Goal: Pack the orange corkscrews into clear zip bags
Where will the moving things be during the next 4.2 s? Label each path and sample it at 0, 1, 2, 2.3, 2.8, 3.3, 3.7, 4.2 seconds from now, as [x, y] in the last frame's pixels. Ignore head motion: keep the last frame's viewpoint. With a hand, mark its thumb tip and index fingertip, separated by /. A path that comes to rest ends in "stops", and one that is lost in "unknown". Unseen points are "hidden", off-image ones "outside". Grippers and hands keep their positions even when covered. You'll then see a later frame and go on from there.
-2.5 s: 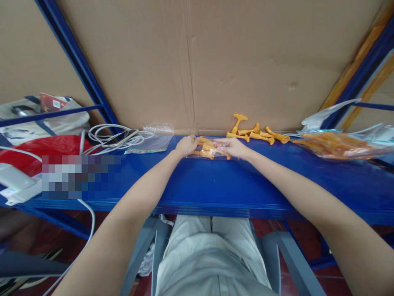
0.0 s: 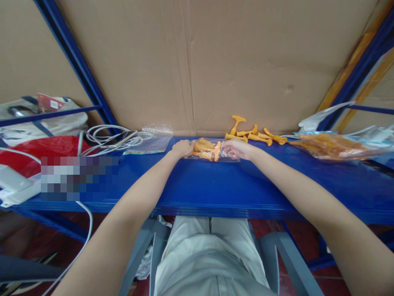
orange corkscrew: [260, 139] [260, 139] [258, 140] [260, 136] [231, 145] [227, 147] [220, 148] [219, 145]
left hand: [194, 141]/[189, 146] [195, 141]/[195, 142] [196, 144]/[196, 142] [196, 144]/[196, 142] [197, 144]/[196, 142] [195, 142]/[195, 143] [203, 141]/[205, 141] [207, 138]/[208, 140]
right hand: [220, 147]/[221, 149] [221, 144]/[221, 140] [260, 144]/[260, 143] [258, 138]/[260, 136] [236, 145]/[234, 145] [229, 149]/[227, 150] [221, 149]/[220, 150] [221, 146]/[219, 147]

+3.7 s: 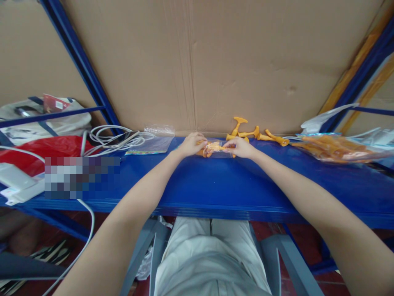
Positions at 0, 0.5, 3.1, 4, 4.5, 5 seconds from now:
clear zip bag of orange corkscrews: [210, 149] [209, 149] [209, 148] [211, 152] [212, 154] [212, 157]
orange corkscrew: [222, 149] [220, 146] [214, 147] hidden hidden hidden
left hand: [205, 142]/[207, 142] [208, 139]/[210, 141] [200, 142]/[199, 143] [203, 135]/[203, 140] [201, 139]/[196, 151] [203, 146]/[198, 153]
right hand: [223, 150]/[222, 151] [223, 147]/[221, 148] [218, 149]/[223, 150] [230, 137]/[231, 139] [233, 135]/[239, 140] unknown

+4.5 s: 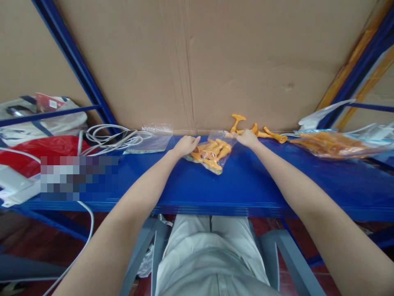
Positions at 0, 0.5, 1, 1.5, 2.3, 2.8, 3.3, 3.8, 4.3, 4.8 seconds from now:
left hand: [200, 138]/[195, 149] [202, 144]/[196, 151] [199, 138]/[199, 140] [196, 143]/[194, 138] [198, 146]/[197, 143] [194, 144]/[196, 144] [189, 145]/[194, 146] stops

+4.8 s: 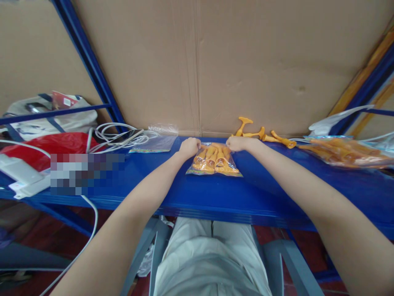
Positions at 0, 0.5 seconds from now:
right hand: [232, 148]/[230, 152] [213, 143]/[221, 146]

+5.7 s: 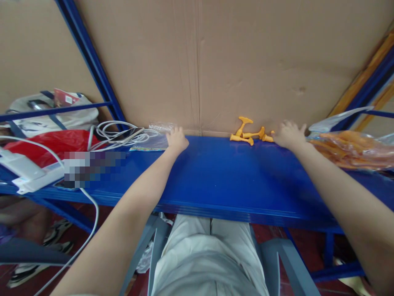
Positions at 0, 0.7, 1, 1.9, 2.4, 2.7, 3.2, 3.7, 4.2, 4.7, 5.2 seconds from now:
clear zip bag with colorful strip: [154, 138] [159, 138] [166, 137] [204, 139] [216, 143] [213, 138] [204, 140] [203, 143] [203, 142] [209, 139] [216, 146]
left hand: [184, 139]/[182, 131] [175, 144]/[172, 143] [180, 146]/[181, 143] [204, 150]/[215, 154] [212, 153]/[223, 159] [201, 147]/[208, 149] [206, 147]/[211, 145] [220, 150]/[222, 150] [220, 147]/[221, 149] [224, 141]/[224, 143] [227, 142]/[225, 144]
right hand: [273, 131]/[278, 125] [248, 146]/[247, 144] stops

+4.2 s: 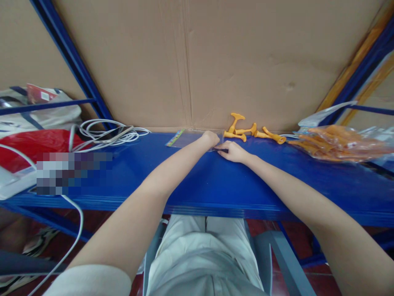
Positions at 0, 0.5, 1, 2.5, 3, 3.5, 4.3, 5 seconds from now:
clear zip bag with colorful strip: [195, 140] [201, 136] [208, 144] [202, 142] stops
orange corkscrew: [235, 136] hidden hidden [235, 136] [245, 142] [245, 143] [239, 131] [225, 141]
left hand: [213, 144]/[215, 146] [217, 138]/[217, 140] [219, 139]/[218, 141] [206, 148]/[215, 140] [204, 147]/[213, 139] [205, 146]/[214, 137] [206, 146]/[216, 134] [212, 148]/[218, 135]
right hand: [219, 151]/[211, 150] [225, 138]/[219, 144] [218, 146]/[220, 141] [242, 140]/[240, 134] [246, 137]/[244, 140] [238, 144]/[237, 142] [242, 131]/[242, 129] [226, 143]/[224, 139]

